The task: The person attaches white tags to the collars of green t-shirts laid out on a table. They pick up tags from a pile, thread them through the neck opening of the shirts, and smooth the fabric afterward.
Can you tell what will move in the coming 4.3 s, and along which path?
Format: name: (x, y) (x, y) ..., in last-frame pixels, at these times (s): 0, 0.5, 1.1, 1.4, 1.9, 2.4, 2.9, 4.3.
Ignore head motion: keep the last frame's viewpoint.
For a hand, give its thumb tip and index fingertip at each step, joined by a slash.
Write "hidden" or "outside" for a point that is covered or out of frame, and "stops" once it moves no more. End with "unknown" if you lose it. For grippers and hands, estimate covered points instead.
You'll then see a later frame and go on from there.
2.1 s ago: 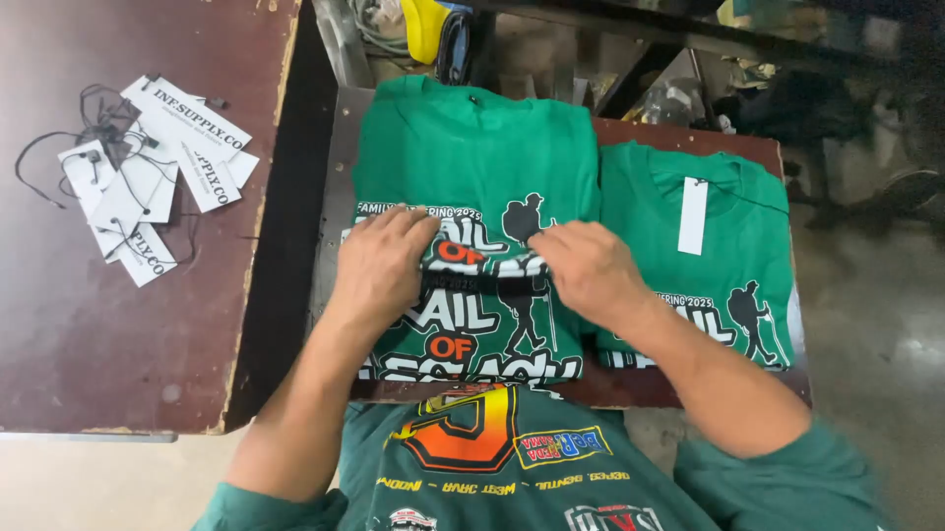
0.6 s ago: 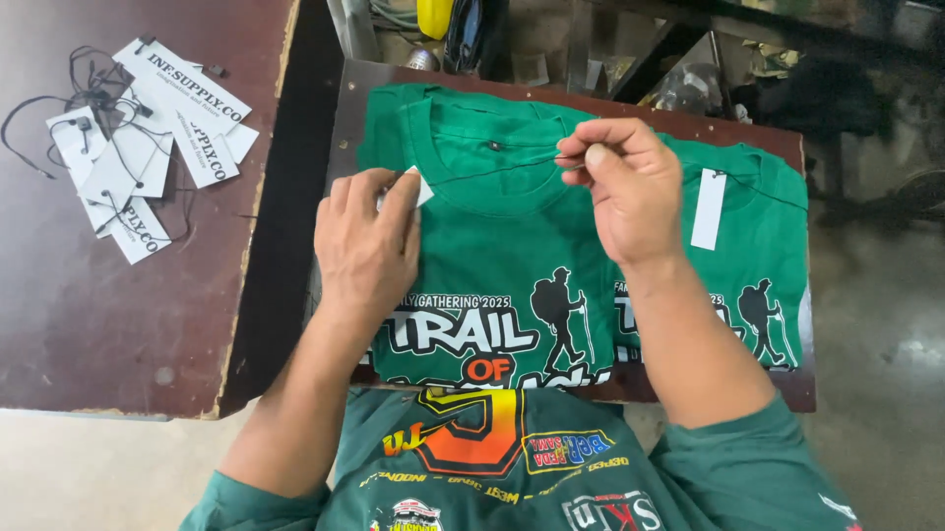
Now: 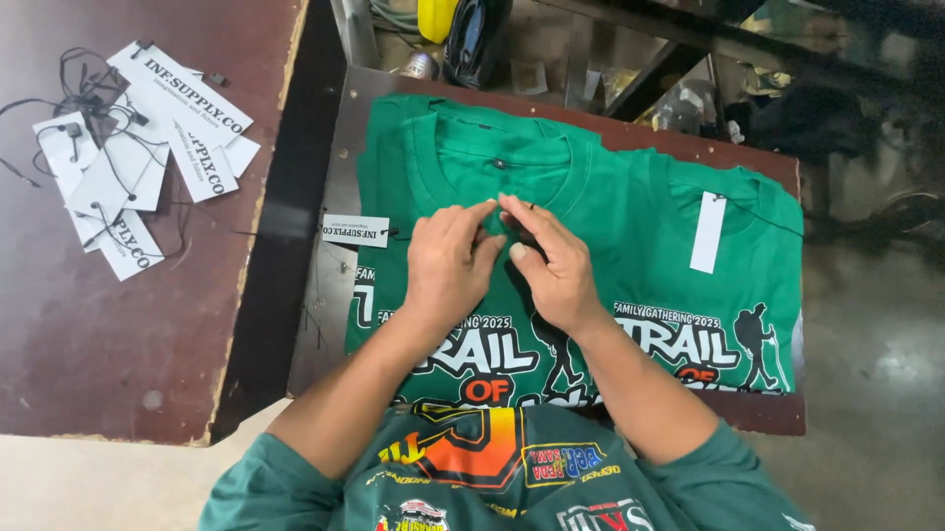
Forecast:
left hand: (502, 239)/(496, 207) (492, 196)/(488, 194) (508, 221)/(484, 202) (486, 192)/(478, 193) (496, 193)/(486, 176) (489, 179)/(489, 177) (470, 153)/(472, 152) (475, 153)/(473, 154)
right hand: (513, 243)/(507, 200) (521, 209)/(517, 166) (520, 179)/(516, 170) (516, 185)/(509, 166) (498, 184)/(499, 192) (511, 167)/(511, 171) (501, 159)/(506, 168) (514, 156)/(510, 149)

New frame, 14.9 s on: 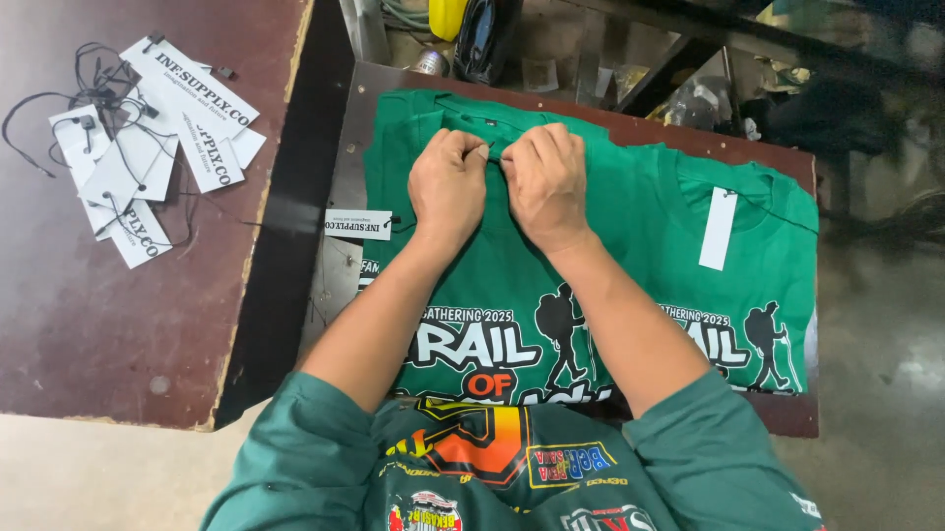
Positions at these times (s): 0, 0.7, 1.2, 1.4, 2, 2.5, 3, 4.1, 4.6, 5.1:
right hand: (506, 148)/(512, 166) (503, 165)/(518, 161) (507, 171)/(510, 162) (511, 167)/(513, 159) (513, 171)/(515, 161) (517, 155)/(520, 156) stops

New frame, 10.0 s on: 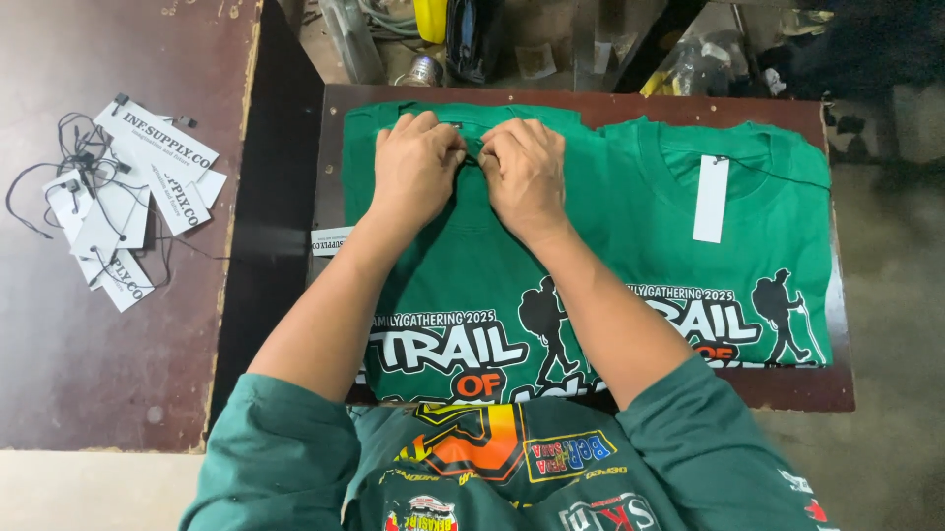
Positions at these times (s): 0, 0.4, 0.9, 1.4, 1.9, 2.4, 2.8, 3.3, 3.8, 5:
white hang tag with black string: (337, 240) (338, 241) (339, 240) (339, 241) (341, 242) (414, 195) (474, 157) (448, 186) stops
left hand: (459, 155)/(454, 154) (463, 160)/(457, 158) (464, 156)/(456, 158) (465, 156)/(456, 157) (464, 159)/(456, 159) (416, 137)/(408, 124) (467, 132)/(469, 124) (478, 130)/(467, 129) (593, 288)/(588, 272) (572, 391)/(582, 376)
right hand: (479, 153)/(489, 162) (486, 150)/(491, 161) (469, 155)/(482, 161) (472, 142)/(479, 159) (482, 152)/(485, 152) (581, 133)/(585, 137) (653, 159)/(650, 164) (638, 186)/(634, 191) (640, 180)/(638, 183) (584, 210)/(605, 165)

